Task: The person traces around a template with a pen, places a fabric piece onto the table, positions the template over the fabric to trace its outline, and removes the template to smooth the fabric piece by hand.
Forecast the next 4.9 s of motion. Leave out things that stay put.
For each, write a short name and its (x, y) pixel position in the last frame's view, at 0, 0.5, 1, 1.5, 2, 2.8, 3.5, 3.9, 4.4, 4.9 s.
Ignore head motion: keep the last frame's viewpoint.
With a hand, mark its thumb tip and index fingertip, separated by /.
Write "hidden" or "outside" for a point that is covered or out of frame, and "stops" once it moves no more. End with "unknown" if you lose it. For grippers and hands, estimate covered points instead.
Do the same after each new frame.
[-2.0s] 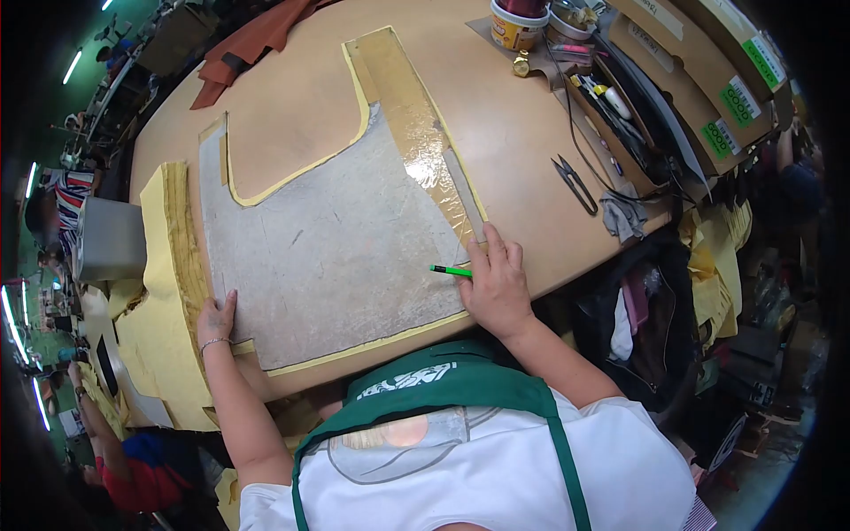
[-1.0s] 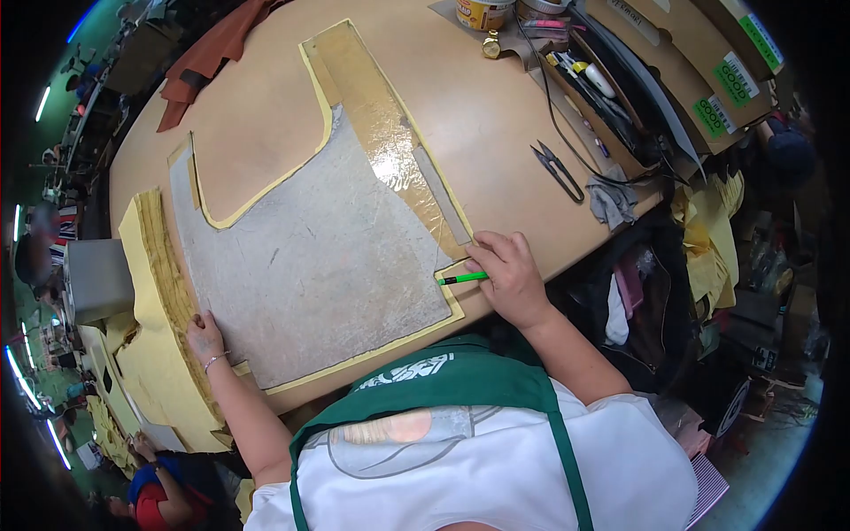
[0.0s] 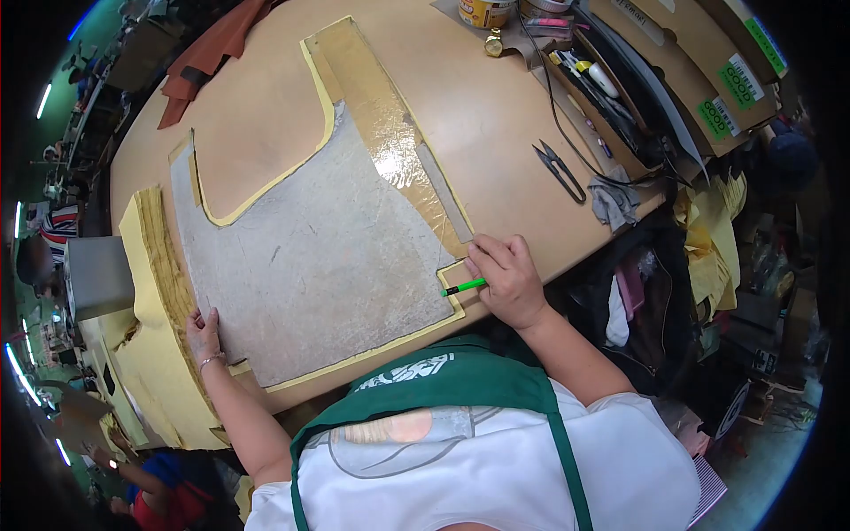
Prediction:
grey U-shaped template with tape: (324, 247) (325, 246) (325, 247) (325, 248) (324, 221) (331, 179) (326, 177) (328, 174) (337, 195) (340, 230)
green pen: (466, 287) (464, 287) (467, 285) (466, 286) (467, 286) (378, 6) (363, 13) (389, 64) (415, 78) (439, 139)
left hand: (213, 309)/(202, 307) (214, 309)/(203, 309) (215, 312)/(204, 313) (215, 313)/(199, 312) (352, 129)/(334, 90) (361, 80)/(347, 38) (361, 81)/(349, 38) (362, 82)/(349, 33) (378, 106)/(364, 69) (419, 170)/(398, 115)
right hand: (475, 264)/(476, 252) (477, 263)/(477, 251) (478, 263)/(479, 250) (479, 263)/(479, 250) (474, 262)/(475, 247) (365, 9)/(366, 14) (349, 18)/(355, 18) (375, 67)/(379, 62) (396, 86)/(402, 85) (419, 136)/(425, 129)

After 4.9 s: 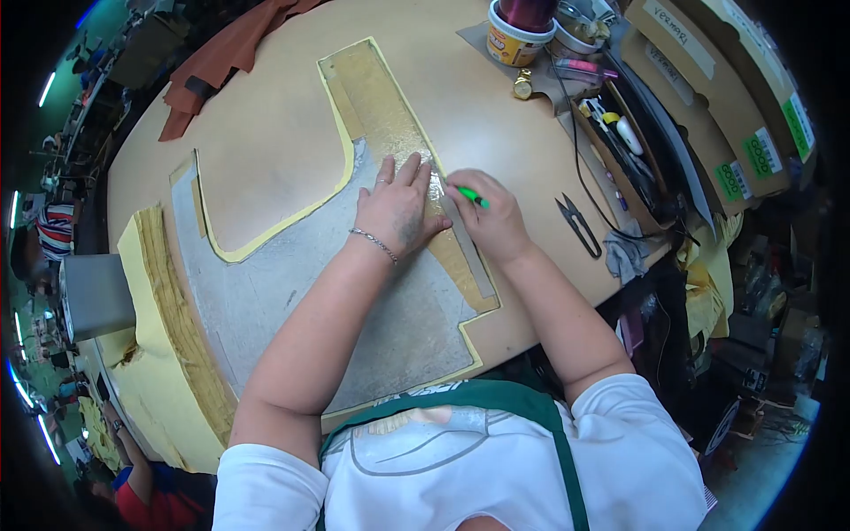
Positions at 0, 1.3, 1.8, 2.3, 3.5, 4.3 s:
grey U-shaped template with tape: (365, 285) (338, 300) (348, 309) (361, 319) (323, 335) (271, 340)
green pen: (470, 196) (525, 335) (531, 335) (507, 270) (492, 315) (482, 267)
left hand: (446, 224)/(425, 162) (467, 277)/(443, 203) unknown
right hand: (450, 192)/(456, 185) (509, 333)/(516, 325) (511, 334)/(517, 328) (512, 286)/(512, 277) (470, 343)/(476, 318) (481, 284)/(489, 276)

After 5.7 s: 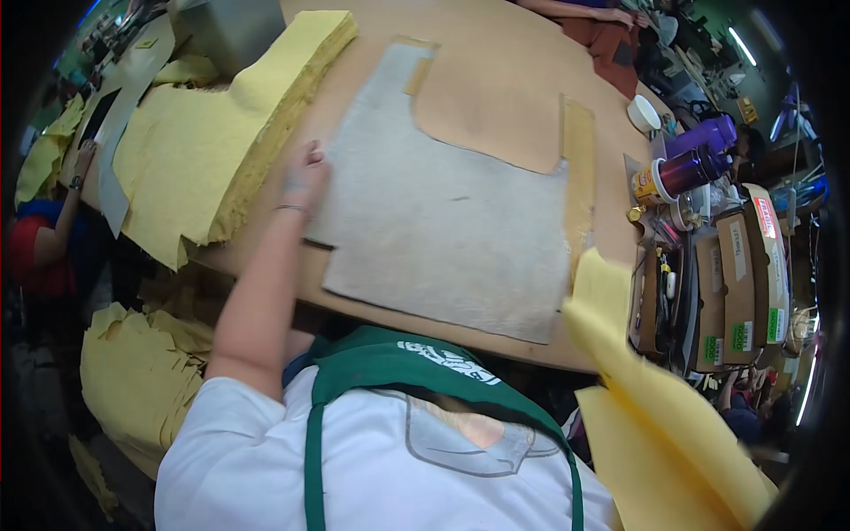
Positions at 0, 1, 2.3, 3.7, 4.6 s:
grey U-shaped template with tape: (452, 219) (465, 207) stops
green pen: hidden (645, 282) (606, 303) (613, 262) (611, 268)
yellow U-shaped fabric piece: (657, 425) (451, 190) (453, 229) (104, 375) (135, 373)
yellow U-shaped fabric piece: (199, 153) (199, 153) (199, 153) (199, 153) (154, 168)
left hand: (330, 163)/(318, 142) (286, 119)/(289, 115) (363, 139)/(354, 149) (87, 475)/(80, 460) (228, 181)/(208, 177)
right hand: (668, 398)/(668, 401) (630, 281)/(640, 269) (585, 302)/(598, 292) (613, 259)/(630, 249) (604, 269)/(613, 272)

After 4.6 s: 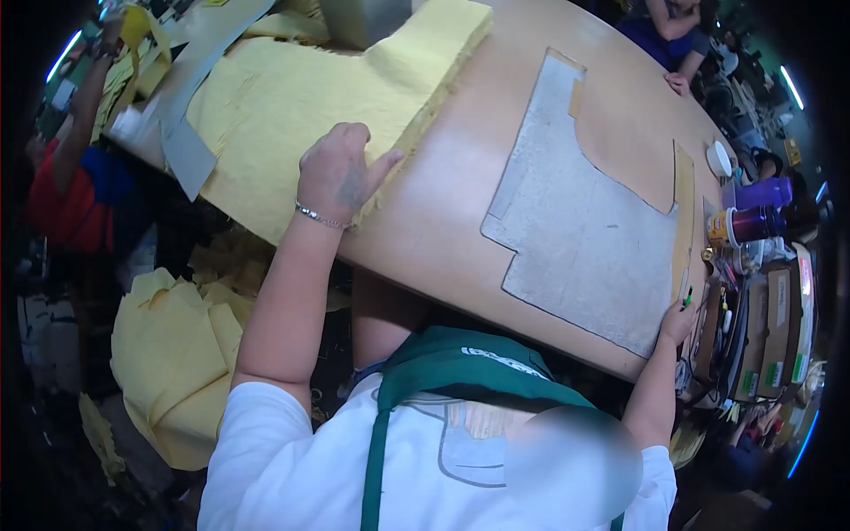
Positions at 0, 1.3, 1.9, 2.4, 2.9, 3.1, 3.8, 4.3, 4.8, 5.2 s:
grey U-shaped template with tape: (591, 232) (653, 270) (681, 272) (703, 223) stops
green pen: (687, 300) (687, 298) (687, 297) (685, 300) (681, 329) (680, 344) (713, 348) (812, 237) (699, 271) (674, 310)
yellow U-shaped fabric piece: (299, 119) (325, 78) (313, 78) (372, 102) (576, 275) (571, 278) (594, 280) (684, 81) (591, 185) (572, 238)
left hand: (389, 159)/(359, 148) (354, 142)/(330, 148) (369, 124)/(339, 133) (573, 92)/(556, 103) (591, 243)/(590, 215) (506, 233)/(487, 187) (506, 206)/(514, 196) outside (491, 123)/(485, 126) (475, 189)/(458, 184)
right hand: (682, 300)/(686, 304) (680, 302)/(685, 306) (681, 302)/(685, 304) (681, 300)/(686, 302) (673, 323)/(669, 325) (671, 334)/(665, 338) (702, 346)/(701, 334) (801, 213)/(796, 211) (681, 268)/(681, 263) (657, 312)/(665, 304)

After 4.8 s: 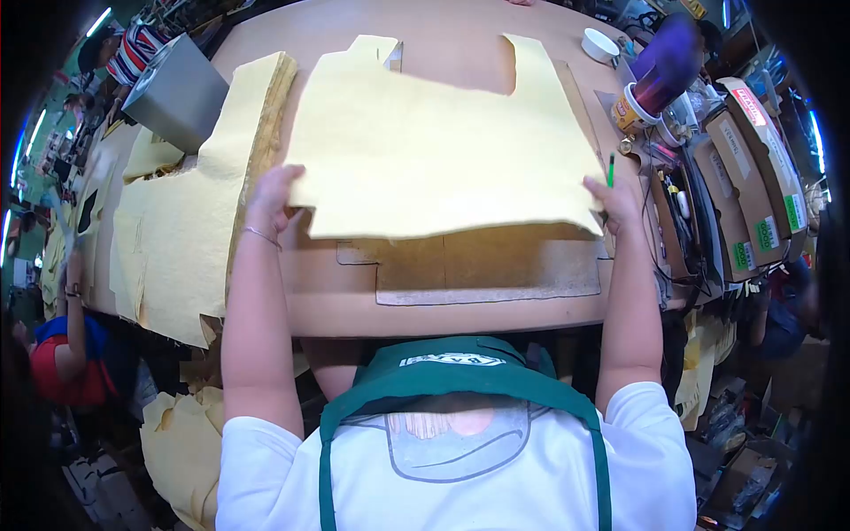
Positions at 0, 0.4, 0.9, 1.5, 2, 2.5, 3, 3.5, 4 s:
grey U-shaped template with tape: (471, 263) (471, 263) (471, 263) (471, 263) (602, 189) (597, 172) (593, 209) (601, 209) (635, 168)
green pen: (611, 171) (606, 226) (606, 230) (607, 248) (616, 220) (620, 211) (617, 208) (629, 200) (703, 167)
yellow U-shaped fabric piece: (445, 153) (456, 212) (462, 212) (463, 214) (458, 216) (450, 217) (449, 225) (455, 222) hidden
left hand: (299, 165)/(303, 168) (321, 226)/(311, 228) (336, 161)/(314, 162) (326, 201)/(303, 185) (318, 214)/(294, 193) (315, 219)/(300, 203) (373, 230)/(351, 195) (394, 240)/(369, 198) unknown
right hand: (585, 180)/(586, 175) (585, 239)/(593, 225) (587, 239)/(600, 228) (595, 257)/(607, 244) (605, 227)/(620, 223) (606, 212)/(619, 216) (605, 211)/(620, 214) (609, 202)/(617, 211) (678, 169)/(678, 152)

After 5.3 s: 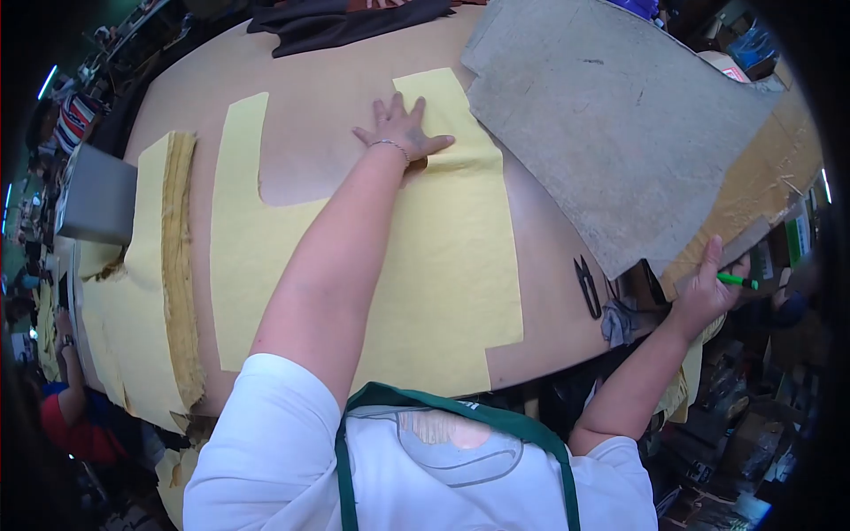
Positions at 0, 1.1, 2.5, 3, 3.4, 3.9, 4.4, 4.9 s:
grey U-shaped template with tape: (631, 133) (602, 210) (340, 308) (338, 305) (352, 287) (340, 290) (351, 280) (346, 287)
green pen: (737, 280) (760, 361) (520, 283) (512, 276) (517, 238) (498, 111) (508, 92) (554, 279)
yellow U-shaped fabric piece: (412, 279) (340, 196) stops
grey knotted cord: hidden hidden (506, 122) (506, 122) (506, 122) (535, 101) (569, 69) (558, 82)
left hand: (449, 139)/(417, 102) (299, 275)/(301, 260) (222, 321)/(215, 308) (225, 318)/(216, 299) (235, 317)/(208, 296) (239, 321)/(204, 300) (241, 324)/(207, 300) (230, 316)/(208, 295)
right hand: (716, 239)/(735, 231) (746, 325)/(762, 297) (495, 294)/(512, 267) (493, 284)/(519, 260) (498, 245)/(517, 226) (481, 117)/(498, 114) (523, 110)/(527, 97) (547, 294)/(553, 287)

